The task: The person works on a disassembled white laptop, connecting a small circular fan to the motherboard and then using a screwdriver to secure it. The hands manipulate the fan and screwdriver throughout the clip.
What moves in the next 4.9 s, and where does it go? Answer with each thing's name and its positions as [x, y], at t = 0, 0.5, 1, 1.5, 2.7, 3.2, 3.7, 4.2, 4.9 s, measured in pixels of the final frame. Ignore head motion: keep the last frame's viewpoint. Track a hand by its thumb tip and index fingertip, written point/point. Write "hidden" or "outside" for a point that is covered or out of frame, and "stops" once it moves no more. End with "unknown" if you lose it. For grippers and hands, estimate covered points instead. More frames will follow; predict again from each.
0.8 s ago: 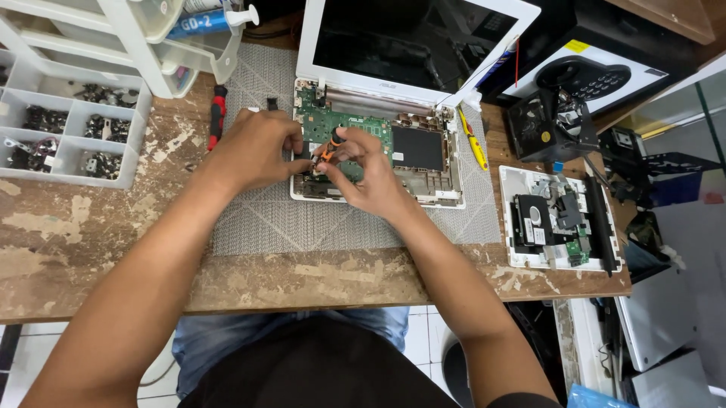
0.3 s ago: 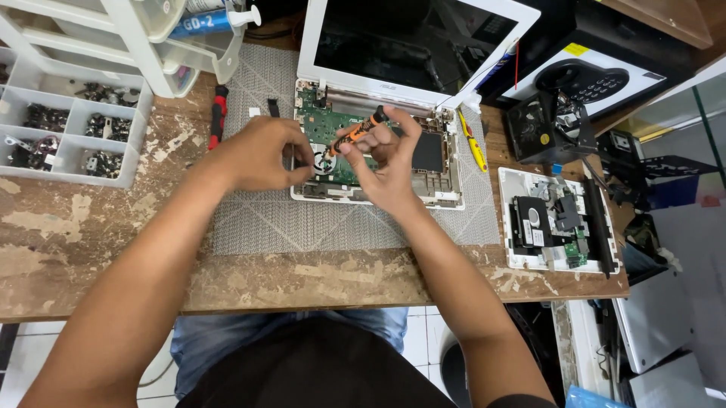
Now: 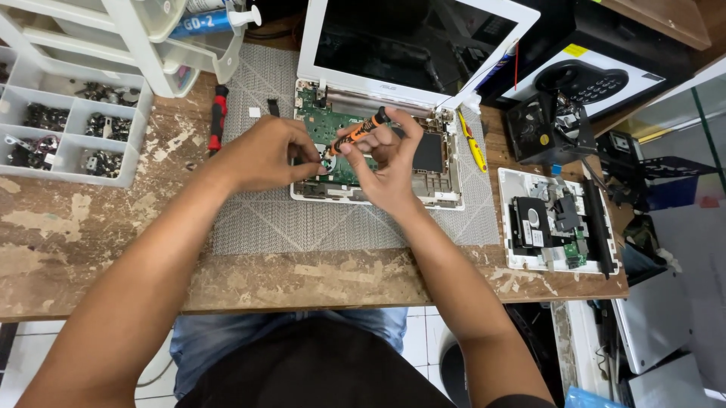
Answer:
orange and black screwdriver: [355, 134] [353, 135] [342, 141] [332, 149] [330, 154] [329, 157] [325, 159] [332, 153] [327, 159]
left hand: [318, 168]/[317, 166] [316, 169]/[318, 165] [310, 175]/[313, 167] [302, 174]/[304, 166] [301, 175]/[297, 171] [305, 168]/[300, 165] [298, 152]/[295, 147] [303, 159]/[298, 150] [297, 167]/[301, 149]
right hand: [349, 145]/[389, 110] [348, 148]/[384, 112] [339, 157]/[365, 117] [328, 164]/[346, 127] [323, 169]/[349, 143] [317, 169]/[340, 143] [316, 174]/[333, 143] [324, 169]/[342, 137] [316, 173]/[345, 141]

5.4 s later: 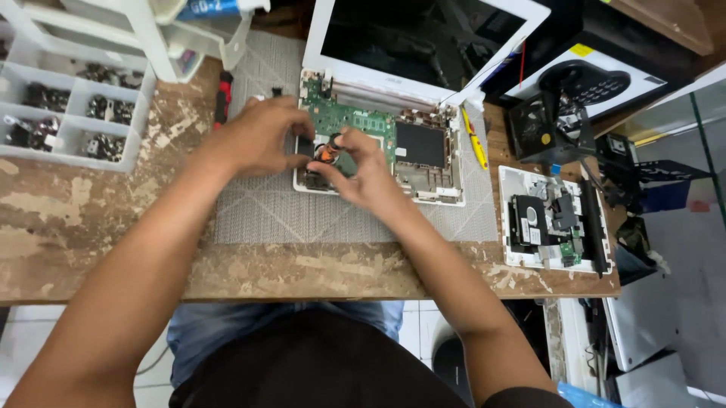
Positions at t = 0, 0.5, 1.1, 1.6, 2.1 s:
orange and black screwdriver: [327, 152] [379, 114] [374, 117] [373, 118] [365, 121]
left hand: [305, 164]/[310, 140] [308, 159]/[311, 134] [311, 161]/[317, 137] [316, 163]/[318, 134] [266, 119]/[250, 116]
right hand: [318, 162]/[340, 136] [360, 124]/[414, 92] [358, 127]/[406, 93] [357, 128]/[406, 92] [352, 131]/[396, 87]

